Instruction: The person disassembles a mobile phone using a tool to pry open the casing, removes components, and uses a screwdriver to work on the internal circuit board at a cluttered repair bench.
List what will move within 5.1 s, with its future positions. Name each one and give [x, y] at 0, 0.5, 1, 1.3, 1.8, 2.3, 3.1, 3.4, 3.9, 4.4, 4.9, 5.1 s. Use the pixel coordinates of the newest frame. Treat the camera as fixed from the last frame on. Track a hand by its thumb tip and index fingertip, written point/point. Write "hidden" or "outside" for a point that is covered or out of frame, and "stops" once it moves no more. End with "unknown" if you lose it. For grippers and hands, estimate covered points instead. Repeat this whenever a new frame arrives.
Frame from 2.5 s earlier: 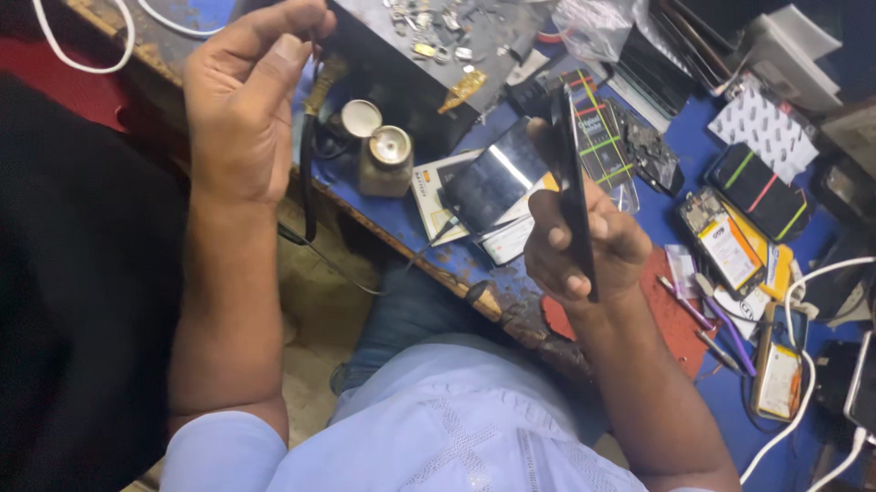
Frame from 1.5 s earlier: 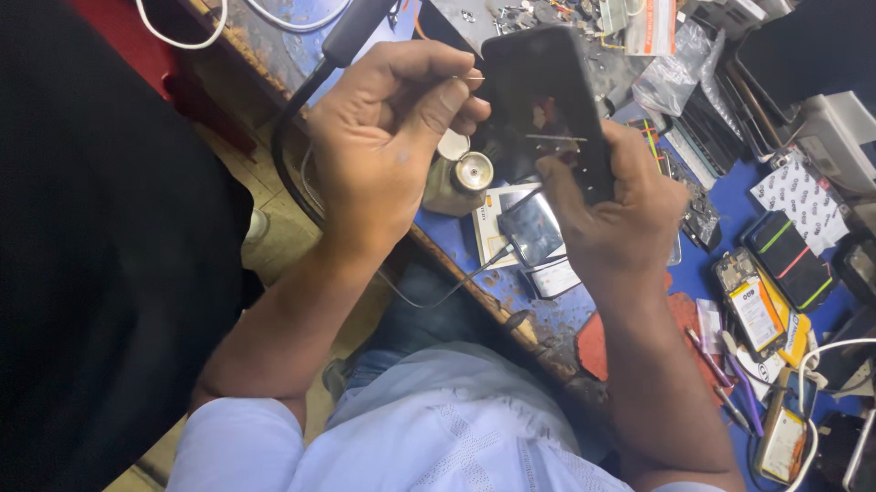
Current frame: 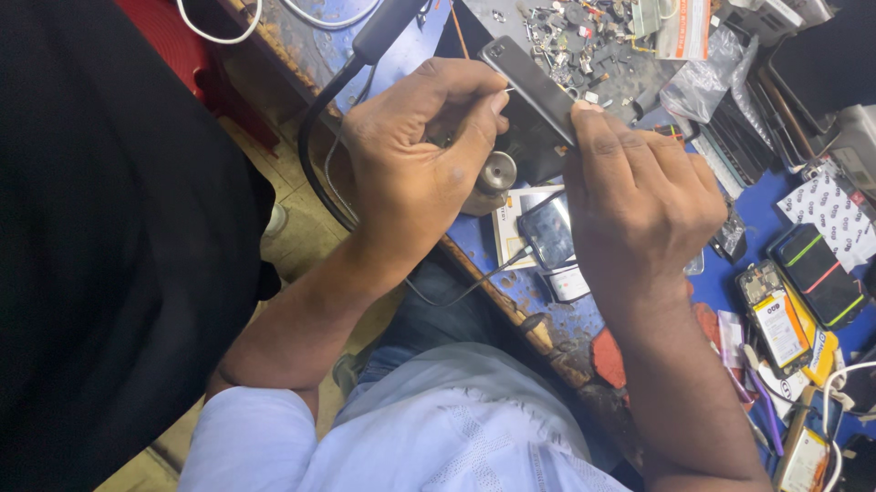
black smartphone: [550, 107] [555, 111] [597, 110] [663, 210] [653, 347] [650, 368] [652, 342] [679, 338] [720, 375] [713, 372] [705, 377] [705, 383]
thin metal SIM ejector pin: [508, 90] [514, 102] [513, 97] [515, 122] hidden hidden hidden hidden hidden hidden hidden hidden
black phone back cover: [550, 102] [555, 107] [600, 105] hidden hidden hidden hidden hidden hidden hidden hidden hidden
left hand: [498, 92]/[500, 87] [499, 103]/[502, 92] [506, 107]/[504, 96] [538, 129]/[537, 105] [652, 332]/[663, 300] [652, 353]/[661, 327] [645, 326]/[641, 295] [669, 323]/[653, 285] [691, 399]/[756, 339] [675, 390]/[725, 338] [673, 394]/[729, 347] [671, 392]/[736, 354]
right hand: [588, 132]/[584, 109] [592, 137]/[591, 117] [642, 142]/[637, 127] [666, 251]/[693, 228] [659, 347]/[658, 330] [669, 342]/[659, 342] [696, 292]/[699, 291] [705, 375]/[714, 346] [730, 402]/[771, 384] [737, 409]/[784, 398] [726, 417]/[756, 420] [722, 420]/[750, 427]

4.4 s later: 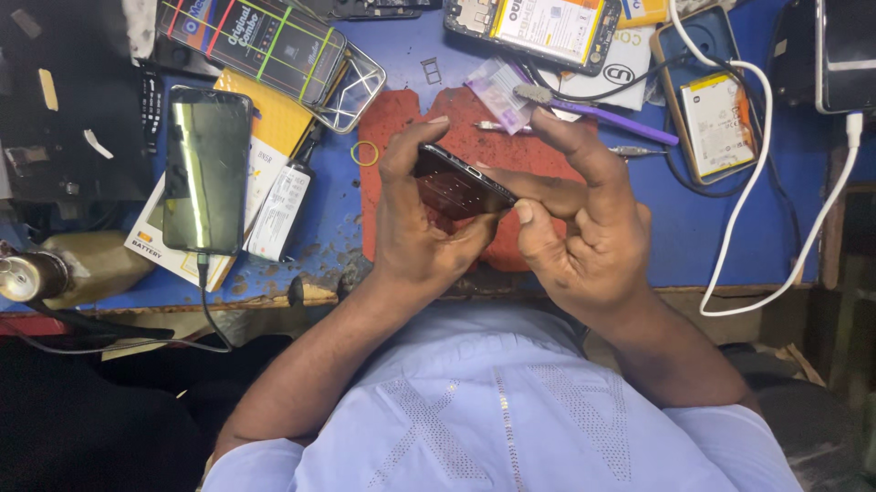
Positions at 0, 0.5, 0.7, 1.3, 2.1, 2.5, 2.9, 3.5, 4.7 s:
black smartphone: [463, 184] [465, 195] [472, 202] [499, 223] [472, 211] [451, 183] [442, 190] [432, 182] [510, 193]
left hand: [496, 208]/[434, 131] [497, 215]/[444, 139] [494, 216]/[451, 143] [497, 230]/[496, 175] [500, 221]/[528, 174] [431, 164]/[362, 102] [427, 165]/[371, 142] [449, 172]/[380, 158] [374, 180]/[395, 162]
right hand: [520, 203]/[558, 129] [527, 217]/[562, 186] [529, 222]/[566, 198] [529, 223]/[575, 211] [543, 214]/[586, 218] [562, 212]/[610, 224] [523, 232]/[581, 264] [515, 213]/[560, 217] [542, 207]/[568, 182]

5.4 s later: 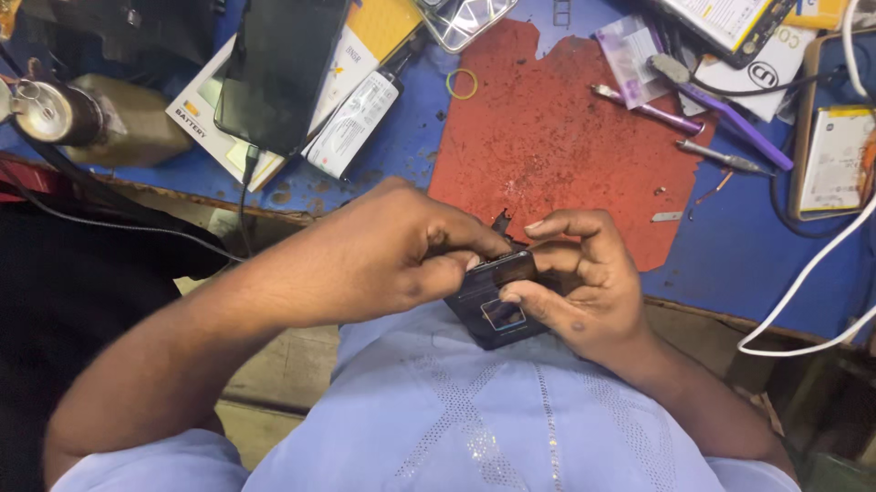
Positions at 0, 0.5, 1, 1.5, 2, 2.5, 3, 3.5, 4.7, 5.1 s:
black smartphone: [495, 301] [489, 317] [504, 309] [501, 311] [509, 322] [519, 329] [524, 332] [525, 335] [516, 325] [516, 323]
left hand: [456, 267]/[502, 253] [476, 281]/[499, 269] [470, 279]/[496, 265] [467, 285]/[500, 270] [479, 301]/[509, 284] [506, 319]/[507, 308] [513, 328]/[491, 318] [518, 323]/[494, 315] [506, 304]/[490, 299] [517, 295]/[519, 283]
right hand: [516, 291]/[541, 229] [498, 307]/[528, 246] [534, 300]/[524, 238] [533, 307]/[521, 250] [536, 309]/[525, 263] [537, 309]/[549, 299] [540, 313]/[554, 308] [548, 311]/[561, 304] [539, 319]/[552, 311] [550, 321]/[560, 318]

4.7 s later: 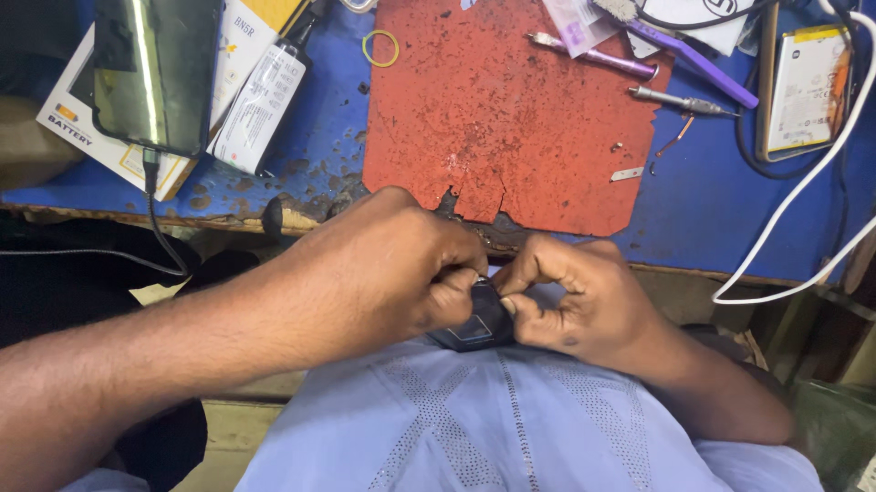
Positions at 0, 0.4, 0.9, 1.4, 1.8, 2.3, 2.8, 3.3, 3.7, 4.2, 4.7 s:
black smartphone: [476, 317] [477, 314] [472, 315] [498, 291] [593, 174] [483, 9] outside [481, 13] [475, 8] outside [499, 9]
black phone back cover: hidden hidden hidden hidden [593, 174] [490, 4] outside [485, 10] [480, 5] hidden hidden
left hand: [459, 299]/[441, 296] [469, 289]/[472, 275] [449, 282]/[450, 273] [521, 240]/[515, 217] [465, 167]/[519, 4] [528, 70]/outside [532, 62]/outside [538, 98]/outside [533, 99]/outside [562, 138]/outside [576, 97]/outside
right hand: [503, 304]/[517, 294] [517, 303]/[528, 297] [516, 322]/[531, 316] [525, 294]/[539, 240] [633, 330]/[709, 256] [592, 139]/[670, 67] [582, 136]/[657, 103] [573, 132]/[625, 196] [570, 126]/[615, 189] [585, 121]/[652, 107] [562, 79]/[621, 72]

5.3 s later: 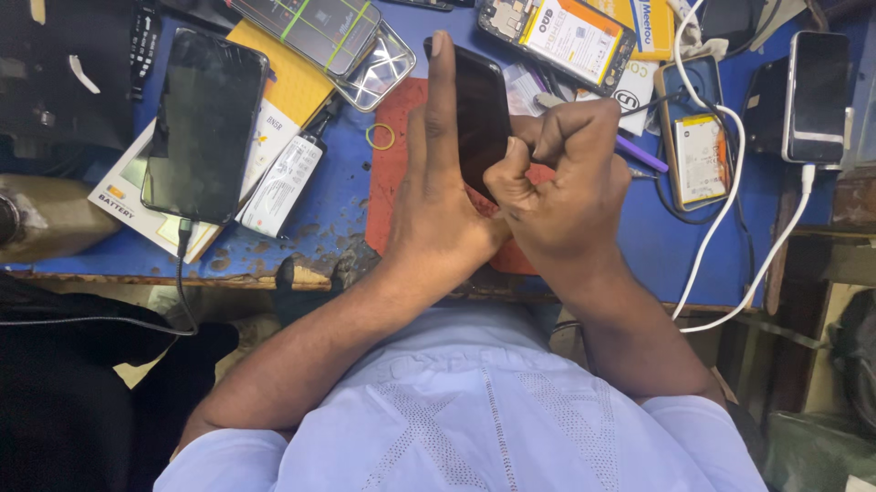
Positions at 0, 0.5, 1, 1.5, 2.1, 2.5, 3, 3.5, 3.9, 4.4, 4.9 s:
black smartphone: [479, 123] [478, 125] [466, 120] [438, 115] [448, 123] [458, 134] [471, 176] [478, 198] [479, 210] [481, 212] [459, 159]
black phone back cover: hidden hidden hidden [442, 112] [451, 120] [458, 132] [471, 174] [478, 196] [480, 208] [481, 212] [460, 158]
left hand: [536, 171]/[421, 57] [542, 191]/[423, 54] [520, 193]/[401, 55] [463, 164]/[392, 48] [463, 167]/[414, 61] [433, 165]/[439, 80] [410, 212]/[487, 134] [415, 227]/[476, 177] [427, 240]/[480, 165] [444, 262]/[463, 127] [479, 229]/[392, 89]
right hand: [507, 133]/[556, 143] [507, 124]/[554, 129] [523, 131]/[569, 116] [514, 181]/[559, 207] [519, 172]/[566, 222] [525, 179]/[534, 186] [515, 216]/[557, 240] [516, 187]/[556, 221] [512, 187]/[541, 209] [528, 176]/[550, 196] [498, 256]/[511, 168]

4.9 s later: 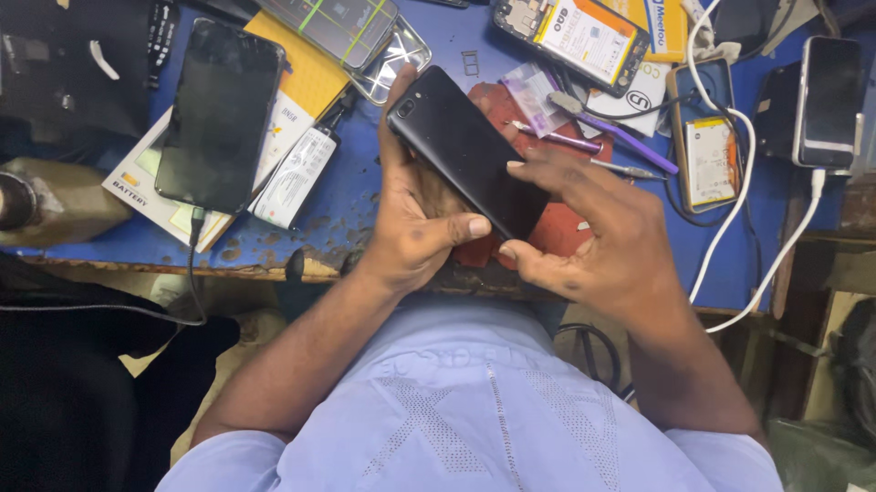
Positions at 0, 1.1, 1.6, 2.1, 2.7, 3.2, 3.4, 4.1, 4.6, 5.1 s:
black smartphone: [469, 154] [461, 155] [468, 156] [466, 156] [461, 139] [496, 141] [501, 141] [503, 134] [453, 130] [454, 134]
black phone back cover: [471, 153] [465, 151] [471, 152] [470, 152] [465, 136] [479, 128] [485, 125] [507, 113] [463, 123] [500, 91]
left hand: [489, 224]/[404, 82] [494, 216]/[394, 81] [499, 214]/[398, 83] [494, 216]/[398, 80] [499, 214]/[394, 72] [539, 193]/[467, 83] [540, 192]/[474, 89] [511, 189]/[480, 89] [494, 198]/[385, 57] [501, 204]/[392, 63]
right hand: [505, 253]/[522, 165] [515, 241]/[515, 173] [530, 235]/[517, 169] [523, 238]/[516, 172] [509, 231]/[515, 181] [533, 151]/[570, 71] [541, 148]/[597, 74] [542, 152]/[585, 133] [493, 217]/[502, 142] [512, 213]/[542, 112]

